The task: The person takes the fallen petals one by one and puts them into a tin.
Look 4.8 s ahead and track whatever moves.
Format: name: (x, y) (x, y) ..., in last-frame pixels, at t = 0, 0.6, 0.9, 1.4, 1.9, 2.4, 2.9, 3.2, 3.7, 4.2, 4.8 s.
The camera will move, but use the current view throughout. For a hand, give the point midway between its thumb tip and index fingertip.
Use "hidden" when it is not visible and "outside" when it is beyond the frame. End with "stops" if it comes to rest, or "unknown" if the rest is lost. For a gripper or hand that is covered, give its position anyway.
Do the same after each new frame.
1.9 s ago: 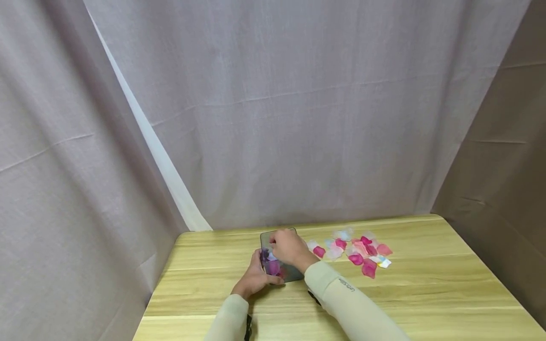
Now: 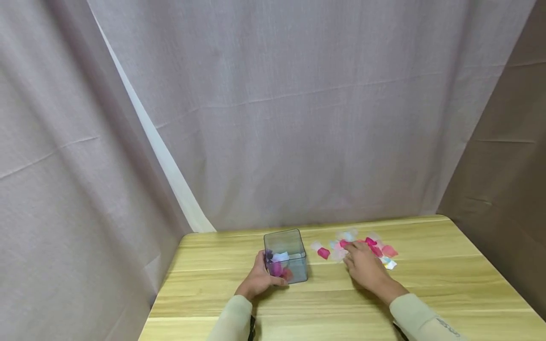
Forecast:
translucent white petal: hidden hidden hidden (349, 240) (307, 241) (276, 247) (275, 248) (274, 245) (276, 255) stops
small tweezers: (348, 249) (353, 254) (354, 252) (355, 247) (321, 245) hidden hidden hidden hidden hidden (299, 258)
right hand: (352, 253) (365, 257) (366, 251) (359, 238) (319, 240) (288, 242) (287, 243) (286, 244) (287, 245) (288, 246) (298, 255)

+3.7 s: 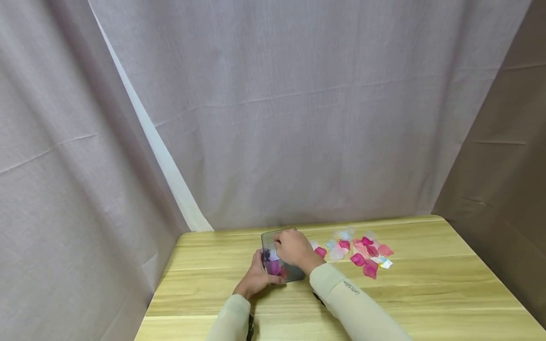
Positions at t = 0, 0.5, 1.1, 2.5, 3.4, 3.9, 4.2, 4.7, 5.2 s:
pale pink petal: (339, 252) (339, 252) (339, 252) (339, 252) (334, 243) (303, 241) (279, 245) (273, 249) (273, 249)
small tweezers: hidden hidden (296, 257) hidden (339, 246) (315, 244) (284, 246) hidden hidden
right hand: (285, 245) (285, 245) (295, 255) (347, 252) (340, 242) (313, 241) (288, 241) (283, 243) (283, 243)

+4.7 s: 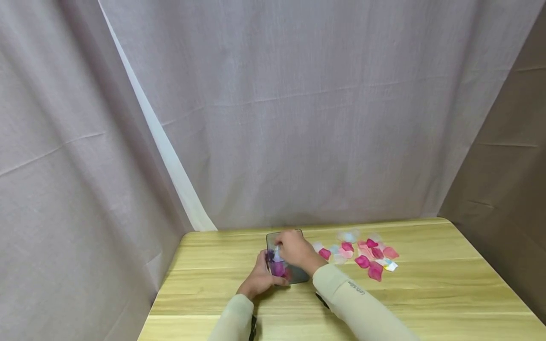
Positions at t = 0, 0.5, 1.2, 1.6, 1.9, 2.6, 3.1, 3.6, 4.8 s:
right hand: (287, 244) (287, 244) (287, 243) (287, 243) (287, 243) (287, 247) (316, 285) (330, 264) (337, 253)

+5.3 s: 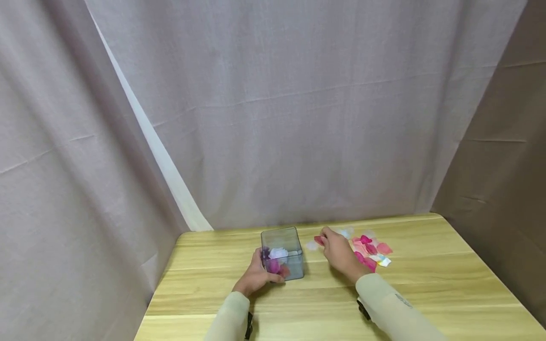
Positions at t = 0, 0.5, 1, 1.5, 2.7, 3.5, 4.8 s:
magenta petal: (319, 240) (303, 241) (275, 240) (274, 248) (273, 254) stops
small tweezers: (325, 239) (310, 240) hidden hidden hidden (292, 269) hidden
right hand: (330, 238) (312, 236) (283, 239) (285, 246) (282, 242) (295, 267) (320, 250)

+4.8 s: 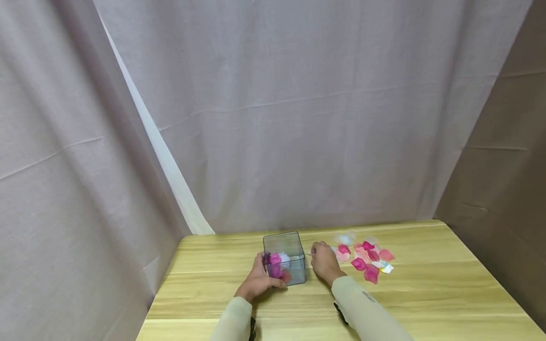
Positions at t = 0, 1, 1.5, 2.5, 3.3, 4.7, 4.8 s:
pinkish white petal: (312, 252) (314, 255) (278, 248) (275, 252) (275, 258) stops
small tweezers: hidden (327, 258) hidden hidden hidden (307, 275) (312, 272)
right hand: (322, 255) (323, 253) (289, 245) (288, 252) (288, 249) (311, 275) (319, 270)

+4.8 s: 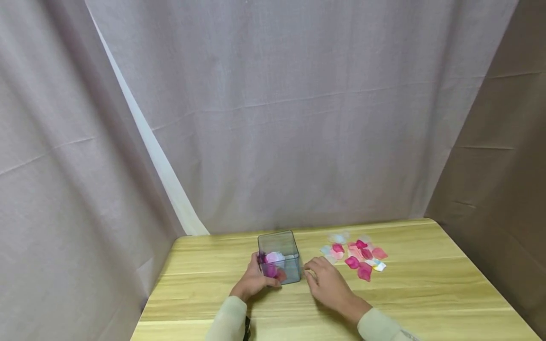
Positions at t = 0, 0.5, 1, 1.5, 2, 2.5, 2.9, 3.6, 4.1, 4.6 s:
translucent pale petal: (330, 259) (330, 257) (330, 256) (331, 249) (308, 243) (274, 244) (269, 250) (269, 257) (269, 267) (269, 267)
small tweezers: (307, 271) hidden hidden hidden (318, 243) hidden hidden hidden hidden hidden
right hand: (313, 269) (336, 260) (340, 259) (341, 252) (318, 241) (283, 243) (281, 248) (282, 250) (284, 248) (278, 245)

